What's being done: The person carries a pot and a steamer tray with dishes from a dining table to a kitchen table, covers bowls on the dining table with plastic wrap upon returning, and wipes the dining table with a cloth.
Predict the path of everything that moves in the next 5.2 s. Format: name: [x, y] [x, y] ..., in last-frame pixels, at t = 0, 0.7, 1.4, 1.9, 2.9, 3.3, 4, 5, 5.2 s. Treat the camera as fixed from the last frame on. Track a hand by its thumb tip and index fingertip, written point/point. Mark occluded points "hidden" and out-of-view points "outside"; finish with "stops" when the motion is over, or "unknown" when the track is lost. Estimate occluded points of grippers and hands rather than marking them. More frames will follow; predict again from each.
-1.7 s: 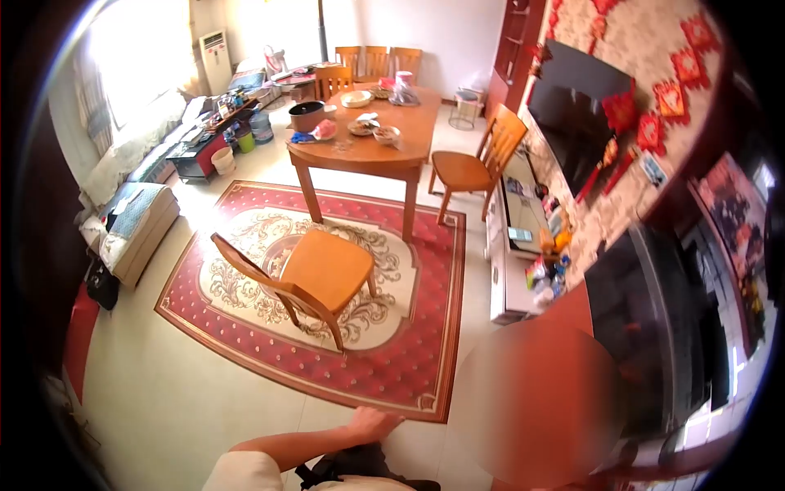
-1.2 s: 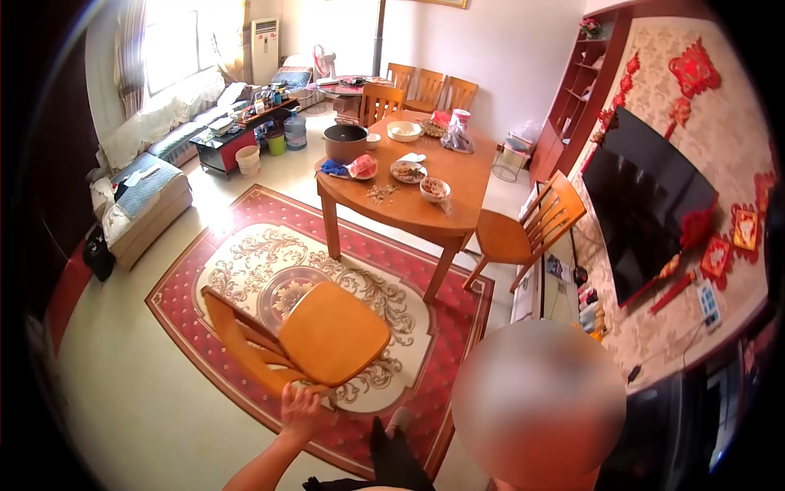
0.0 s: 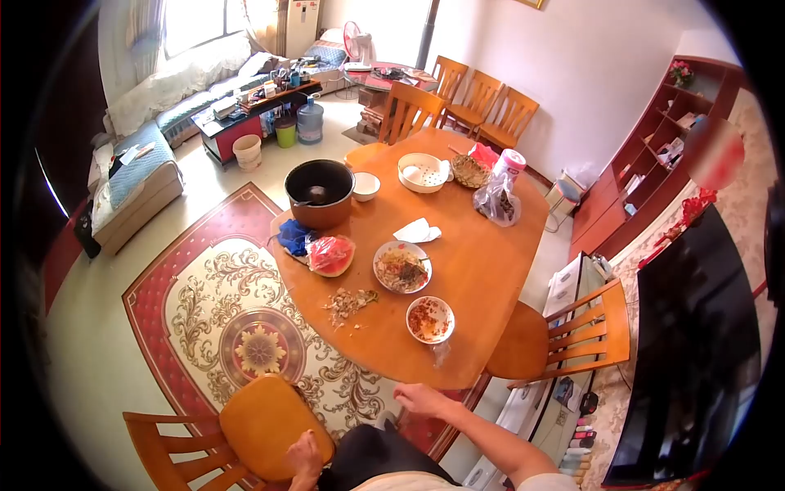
dark cooking pot with ladle: [320, 193] [320, 193] [320, 193] [320, 193] [319, 191] [335, 177] [452, 268] outside outside
white perforated steamer tray: [422, 172] [422, 172] [422, 169] [400, 199] [411, 198] [430, 202] [542, 385] hidden hidden
white bowl with dark rim: [364, 185] [364, 185] [370, 186] [412, 174] [418, 183] [443, 190] [562, 376] hidden hidden
left hand: [309, 433]/[310, 442] [366, 224]/[366, 233] [371, 200]/[362, 199] [400, 181]/[399, 183] [318, 207]/[323, 212] [325, 201]/[330, 202] [420, 280]/[421, 284] outside outside
right hand: [398, 398]/[396, 396] [408, 229]/[407, 236] [421, 184]/[422, 193] [418, 214]/[417, 215] [427, 219]/[428, 219] [441, 234]/[443, 232] [521, 424]/[522, 417] unknown

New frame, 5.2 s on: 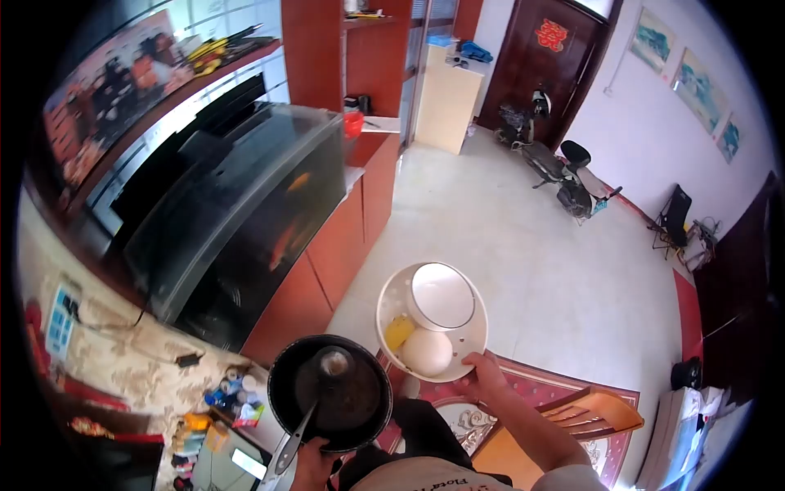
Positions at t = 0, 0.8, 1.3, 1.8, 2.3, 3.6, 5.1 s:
dark cooking pot with ladle: [330, 393] [448, 196] [455, 135] [432, 110] [425, 104] [433, 104] [383, 109]
white perforated steamer tray: [432, 323] [496, 140] [480, 93] [441, 68] [428, 64] [425, 64] [345, 59]
white bowl with dark rim: [442, 297] [501, 129] [485, 86] [443, 60] [428, 57] [424, 59] [342, 53]
left hand: [332, 451]/[329, 433] [438, 208]/[433, 211] [448, 137]/[446, 144] [433, 112]/[430, 116] [428, 104]/[426, 109] [434, 103]/[431, 107] [394, 109]/[394, 112]
right hand: [466, 358]/[462, 353] [517, 157]/[511, 158] [498, 101]/[495, 103] [460, 71]/[455, 73] [445, 63]/[441, 65] [442, 63]/[438, 66] [362, 60]/[358, 62]

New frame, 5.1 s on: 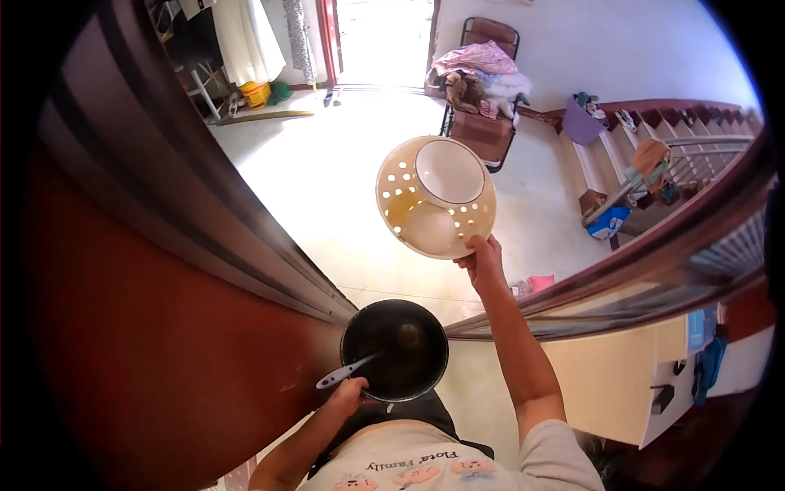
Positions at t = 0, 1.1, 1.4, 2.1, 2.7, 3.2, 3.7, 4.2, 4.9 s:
dark cooking pot with ladle: [394, 350] [400, 192] [393, 143] [350, 76] [364, 32] [366, 16] [389, 3] [415, 0] [476, 14]
white perforated steamer tray: [435, 198] [498, 146] [473, 106] [389, 37] [391, 12] outside outside outside [491, 9]
white bowl with dark rim: [449, 172] [515, 135] [486, 97] [393, 32] [396, 9] outside outside outside [496, 10]
left hand: [367, 383]/[371, 382] [391, 215]/[394, 217] [385, 160]/[388, 163] [351, 80]/[350, 85] [362, 34]/[364, 38] [364, 16]/[364, 19] [382, 2]/[384, 5] outside/[409, 1] [466, 10]/[467, 13]
right hand: [469, 240]/[463, 234] [506, 169]/[509, 169] [485, 121]/[489, 123] [407, 39]/[404, 43] [402, 14]/[401, 17] [402, 1]/[402, 2] outside outside/[443, 0] [485, 8]/[487, 10]

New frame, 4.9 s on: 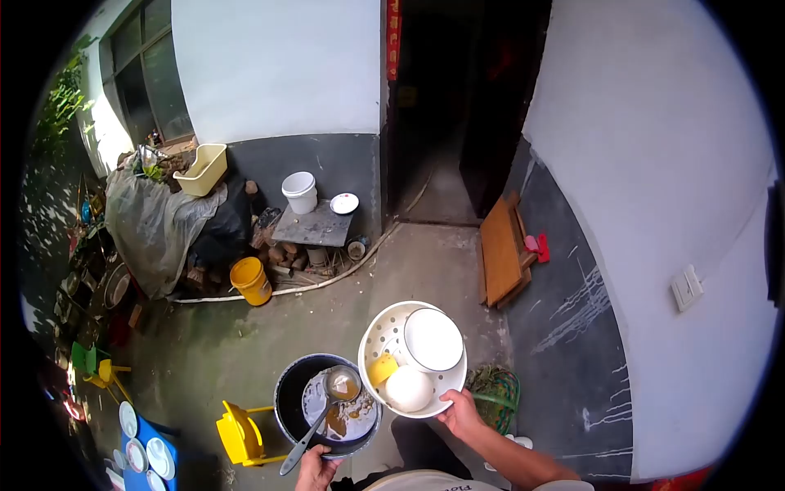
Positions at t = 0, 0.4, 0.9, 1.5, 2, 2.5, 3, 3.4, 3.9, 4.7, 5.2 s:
dark cooking pot with ladle: [326, 405] [359, 274] [395, 174] [422, 126] [402, 119] [375, 97] [345, 99] [317, 98] [292, 96] [276, 102] [277, 102]
white perforated steamer tray: [412, 360] [439, 214] [440, 140] [447, 100] [427, 96] [393, 84] [358, 83] [328, 88] [311, 93] [293, 97] [294, 102]
white bowl with dark rim: [433, 340] [450, 185] [446, 117] [451, 85] [429, 83] [395, 75] [359, 75] [329, 80] [311, 84] [293, 88] [293, 92]
left hand: [323, 448]/[329, 443] [345, 307]/[351, 308] [383, 186]/[384, 189] [418, 135]/[417, 136] [404, 125]/[405, 128] [381, 100]/[381, 104] [352, 101]/[352, 105] [323, 100]/[323, 103] [297, 98]/[297, 101] [279, 103]/[279, 106] [280, 103]/[280, 105]
right hand: [442, 395]/[440, 387] [456, 243]/[457, 241] [452, 158]/[453, 158] [460, 110]/[458, 111] [439, 103]/[439, 105] [404, 87]/[402, 89] [367, 84]/[366, 86] [337, 88]/[336, 90] [320, 93]/[319, 95] [298, 98]/[298, 99] [298, 103]/[299, 104]

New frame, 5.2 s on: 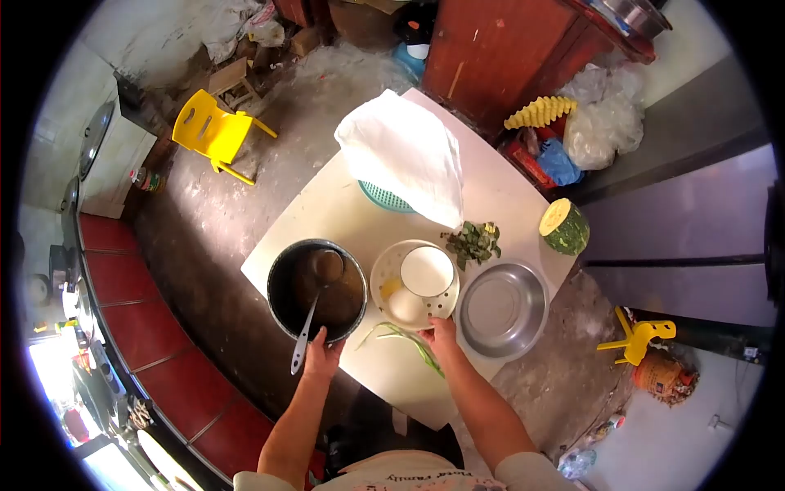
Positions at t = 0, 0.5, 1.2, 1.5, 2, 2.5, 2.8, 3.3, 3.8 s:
white cloth: [405, 153] [405, 147] [416, 268] [413, 300] [409, 334] [409, 334] [409, 334] hidden hidden
left hand: [326, 332]/[330, 325] [405, 198]/[418, 176] [413, 332]/[423, 318] [409, 356]/[410, 340] [414, 464]/[411, 460] outside outside outside outside
right hand: [430, 316]/[433, 309] [427, 337]/[429, 335] [428, 362]/[423, 360] [431, 388]/[428, 394] [444, 435]/[453, 444] [389, 489]/outside outside outside outside

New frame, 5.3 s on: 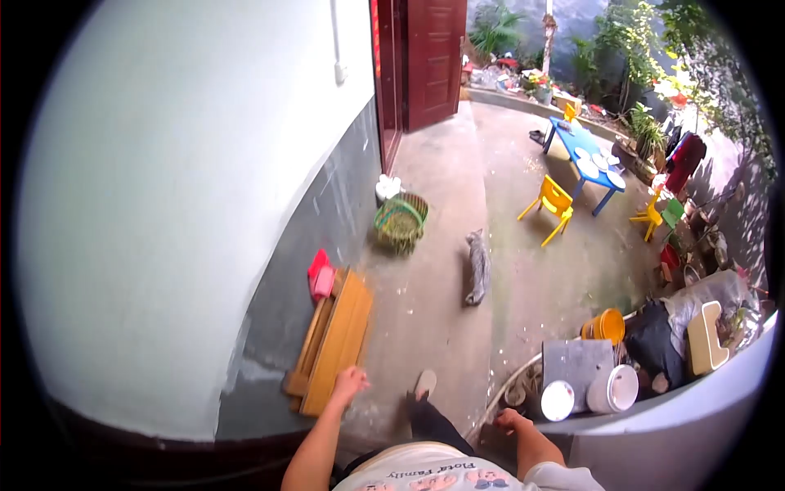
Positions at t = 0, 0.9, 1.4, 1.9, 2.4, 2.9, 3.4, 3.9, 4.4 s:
left hand: [359, 374]/[362, 380] [423, 174]/[423, 177] [452, 88]/[458, 96] [405, 74]/[404, 78] [366, 66]/[365, 72] [327, 71]/[330, 75] [275, 75]/[275, 77] [230, 99]/[232, 101] [191, 121]/[190, 124]
right hand: [495, 424]/[496, 424] [457, 172]/[456, 175] [451, 91]/[449, 96] [397, 73]/[400, 77] [358, 67]/[362, 70] [324, 73]/[326, 76] [271, 83]/[272, 85] [226, 105]/[228, 108] [190, 123]/[190, 124]

